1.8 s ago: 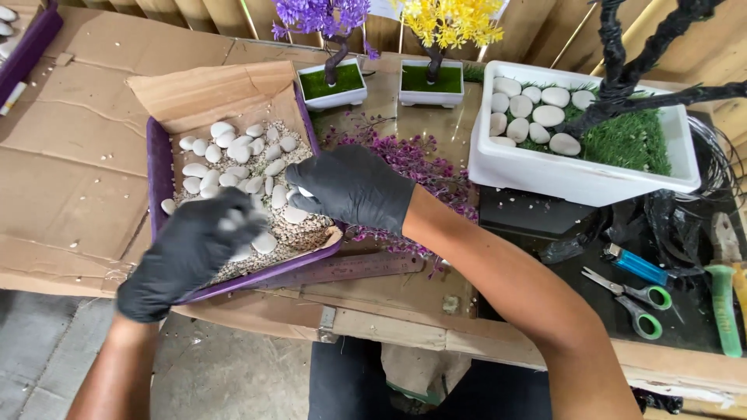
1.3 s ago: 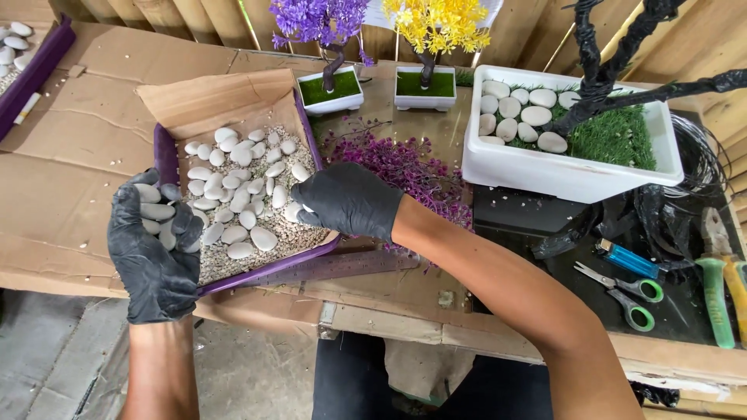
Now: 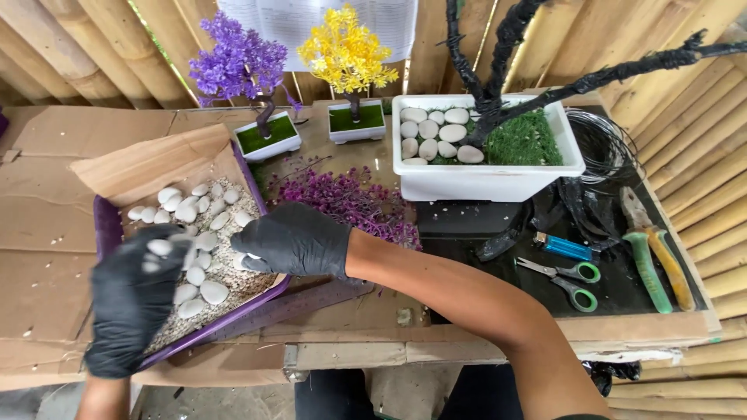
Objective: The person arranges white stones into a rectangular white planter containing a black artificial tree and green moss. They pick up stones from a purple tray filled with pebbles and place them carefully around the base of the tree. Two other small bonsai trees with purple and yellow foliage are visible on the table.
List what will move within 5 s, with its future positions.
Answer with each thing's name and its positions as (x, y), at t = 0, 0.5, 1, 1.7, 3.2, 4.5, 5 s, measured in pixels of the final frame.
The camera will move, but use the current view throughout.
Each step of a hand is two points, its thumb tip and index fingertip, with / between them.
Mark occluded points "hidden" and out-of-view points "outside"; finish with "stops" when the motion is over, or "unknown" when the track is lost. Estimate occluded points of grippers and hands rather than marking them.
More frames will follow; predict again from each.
handful of white stones: (161, 250) (268, 219) (389, 189) (437, 112) (504, 94) hidden hidden
small bunch of white stones: (243, 259) (485, 196) (516, 87) (499, 126) (495, 148) stops
left hand: (185, 234)/(182, 232) (289, 227)/(288, 208) (410, 192)/(412, 182) (451, 115)/(450, 107) (509, 90)/(525, 76) (482, 129)/(475, 100) (473, 109)/(476, 97)
right hand: (244, 257)/(248, 252) (488, 199)/(489, 205) (503, 94)/(495, 85) (527, 86)/(513, 81) (539, 80)/(537, 72) (508, 123)/(513, 120) (510, 102)/(513, 94)

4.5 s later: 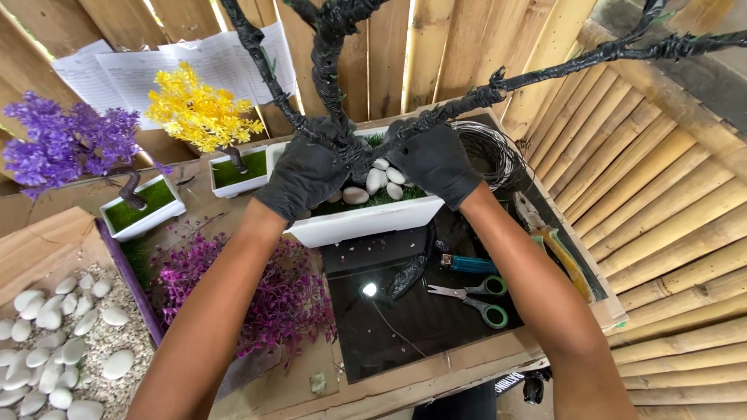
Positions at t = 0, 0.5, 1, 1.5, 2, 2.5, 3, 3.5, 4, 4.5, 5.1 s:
left hand: (363, 168)/(355, 136) (349, 149)/(349, 137) (358, 155)/(353, 130) (380, 164)/(350, 130) (376, 161)/(350, 128) (372, 161)/(346, 131) (365, 179)/(357, 138) (364, 154)/(351, 126) (363, 149)/(349, 123) (362, 149)/(348, 118) (367, 140)/(349, 116)
right hand: (390, 155)/(397, 150) (384, 136)/(386, 128) (408, 152)/(419, 132) (407, 166)/(421, 152) (401, 149)/(413, 130) (408, 147)/(411, 122) (415, 153)/(423, 130) (391, 150)/(401, 142) (387, 152)/(384, 150) (407, 138)/(417, 131) (413, 152)/(432, 139)

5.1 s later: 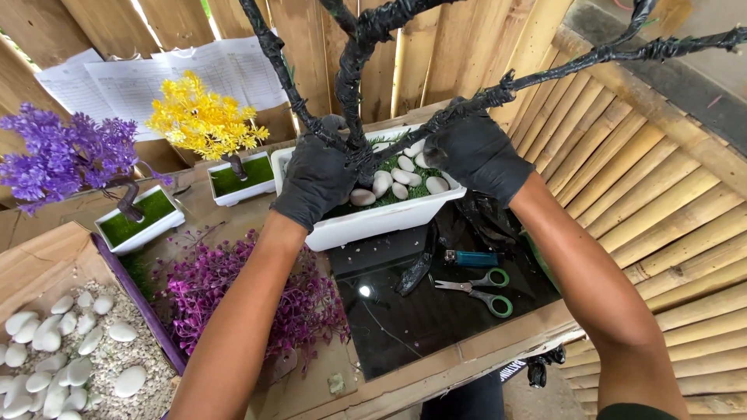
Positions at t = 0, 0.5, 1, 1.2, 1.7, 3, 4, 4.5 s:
right hand: (417, 153)/(434, 140) (418, 168)/(419, 142) (392, 189)/(379, 163) (405, 172)/(404, 161) (436, 170)/(426, 156) (427, 163)/(426, 154) (419, 162)/(426, 145) (428, 184)/(426, 177)

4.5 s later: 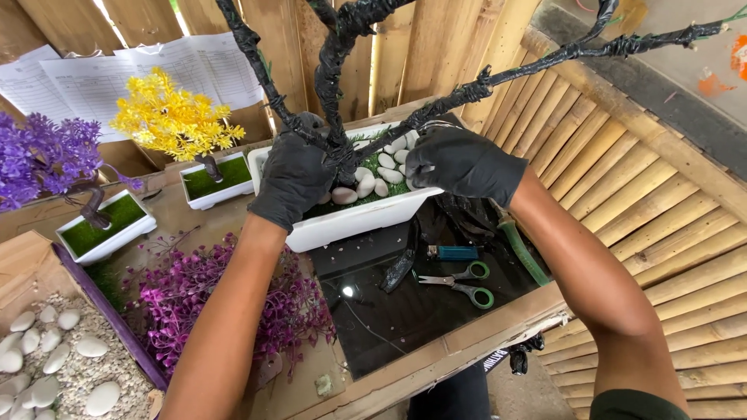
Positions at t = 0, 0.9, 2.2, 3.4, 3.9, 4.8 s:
right hand: (409, 180)/(407, 172) (388, 179)/(381, 156) (393, 152)/(400, 133) (384, 156)/(390, 147) (384, 170)/(389, 163) (390, 164)/(390, 160)

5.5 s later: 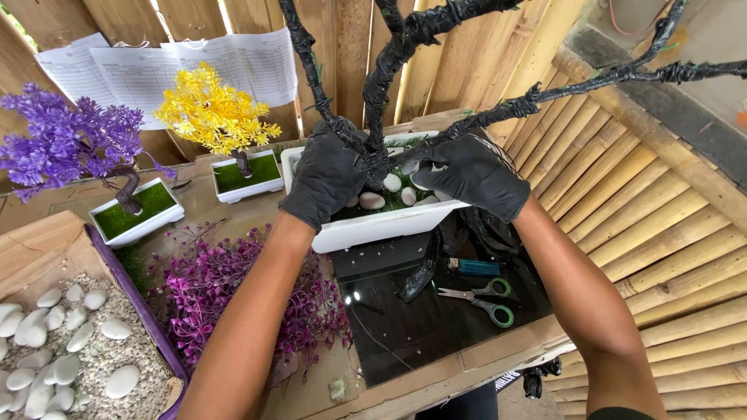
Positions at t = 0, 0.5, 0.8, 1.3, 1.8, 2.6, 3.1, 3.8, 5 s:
left hand: (374, 156)/(360, 132) (371, 158)/(363, 133) (374, 157)/(362, 128) (353, 147)/(326, 121) (365, 161)/(340, 131) (373, 164)/(346, 130) (372, 159)/(346, 126) (365, 163)/(345, 135) (370, 165)/(353, 132)
right hand: (404, 179)/(408, 168) (419, 175)/(419, 166) (402, 177)/(405, 168) (391, 156)/(386, 136) (394, 166)/(384, 155) (387, 148)/(377, 143) (392, 132)/(384, 130) (407, 208)/(403, 188) (398, 158)/(392, 147)

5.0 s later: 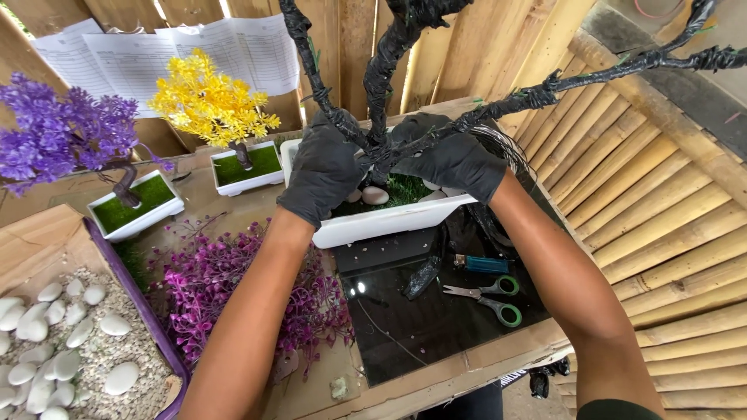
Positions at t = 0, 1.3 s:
left hand: (373, 155)/(354, 121) (89, 388)/(58, 334)
right hand: (400, 149)/(394, 138) (404, 232)/(383, 207)

